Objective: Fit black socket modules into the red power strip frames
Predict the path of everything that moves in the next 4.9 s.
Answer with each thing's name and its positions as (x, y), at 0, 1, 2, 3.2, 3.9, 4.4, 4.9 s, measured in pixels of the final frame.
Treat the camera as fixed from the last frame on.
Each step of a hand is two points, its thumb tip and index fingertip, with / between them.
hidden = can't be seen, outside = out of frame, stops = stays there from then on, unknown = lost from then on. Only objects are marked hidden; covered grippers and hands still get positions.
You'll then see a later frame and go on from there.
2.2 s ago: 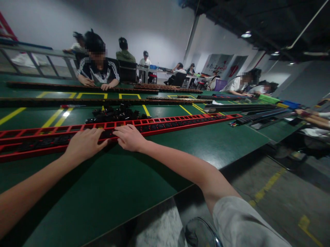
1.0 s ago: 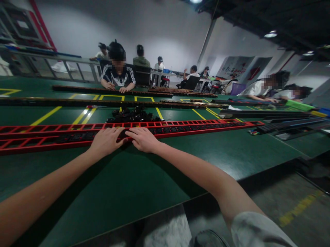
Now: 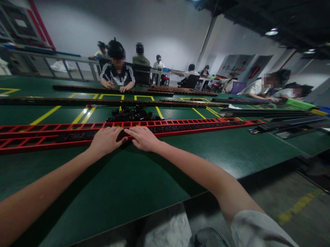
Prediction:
red power strip frame with black sockets: (155, 131) (154, 132) (156, 132) (150, 131) (146, 131) stops
left hand: (126, 138)/(123, 130) (126, 138)/(122, 130) (126, 138)/(122, 131) (108, 135)/(107, 131) stops
right hand: (132, 140)/(124, 132) (132, 140)/(124, 131) (133, 140)/(126, 134) (126, 141)/(119, 136) (120, 138)/(117, 132) stops

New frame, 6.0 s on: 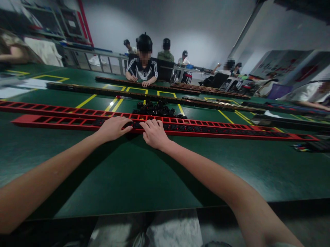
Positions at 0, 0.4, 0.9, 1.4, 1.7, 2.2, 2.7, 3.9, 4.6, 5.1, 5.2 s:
left hand: (132, 126)/(131, 122) (132, 127)/(132, 122) (133, 126)/(132, 122) (132, 127)/(132, 122) (132, 127)/(131, 122) (132, 126)/(132, 122) (133, 127)/(132, 122) (128, 131)/(126, 122) stops

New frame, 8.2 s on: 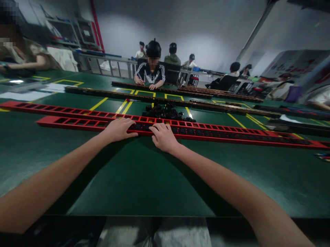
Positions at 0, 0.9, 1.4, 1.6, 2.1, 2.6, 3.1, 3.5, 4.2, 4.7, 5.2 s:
left hand: (138, 134)/(134, 125) (138, 133)/(134, 125) (138, 134)/(134, 125) (138, 134)/(135, 125) (138, 133)/(135, 125) (137, 133)/(137, 123) (136, 133)/(139, 122) (135, 132)/(138, 122) (136, 133)/(139, 121) (133, 133)/(130, 127) (140, 135)/(142, 124)
right hand: (152, 135)/(149, 128) (153, 134)/(149, 126) (153, 135)/(149, 127) (153, 134)/(149, 128) (142, 135)/(138, 127) (144, 134)/(140, 127) (144, 134)/(139, 123) (144, 134)/(139, 126) (144, 134)/(140, 127) (143, 134)/(139, 126) (144, 135)/(141, 129)

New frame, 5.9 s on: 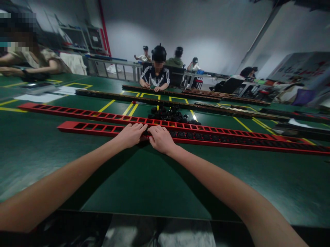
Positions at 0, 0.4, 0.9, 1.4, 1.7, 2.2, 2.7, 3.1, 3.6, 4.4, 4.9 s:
red power strip frame with black sockets: (181, 137) (182, 137) (181, 137) (181, 137) (180, 137) (181, 137) (181, 137) (181, 137) (181, 137) (176, 136) (175, 135)
left hand: (145, 136)/(148, 126) (145, 136)/(147, 126) (146, 136)/(148, 127) (147, 137)/(148, 127) (146, 137)/(147, 127) (141, 139)/(137, 132) (141, 137)/(138, 132) (139, 137)/(137, 132) (138, 137)/(137, 131) (135, 137)/(131, 129) (134, 136)/(131, 130)
right hand: (150, 136)/(147, 131) (149, 136)/(147, 133) (149, 137)/(147, 133) (149, 137)/(147, 133) (150, 137)/(147, 133) (150, 137)/(146, 132) (146, 143)/(138, 138) (145, 144)/(137, 138) (144, 144)/(137, 138) (141, 143)/(134, 134) (136, 141)/(130, 133)

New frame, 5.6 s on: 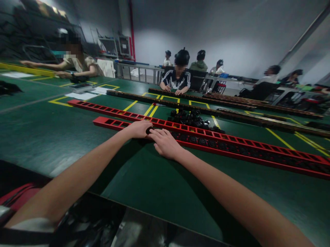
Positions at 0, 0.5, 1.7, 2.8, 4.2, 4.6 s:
left hand: (154, 136)/(152, 131) (154, 137)/(152, 130) (151, 135)/(152, 131) (154, 136)/(152, 131) (155, 138)/(153, 131) (159, 139)/(161, 130)
right hand: (156, 144)/(149, 135) (156, 144)/(150, 134) (156, 145)/(149, 137) (157, 144)/(151, 136) (162, 148)/(156, 138) (167, 150)/(160, 141)

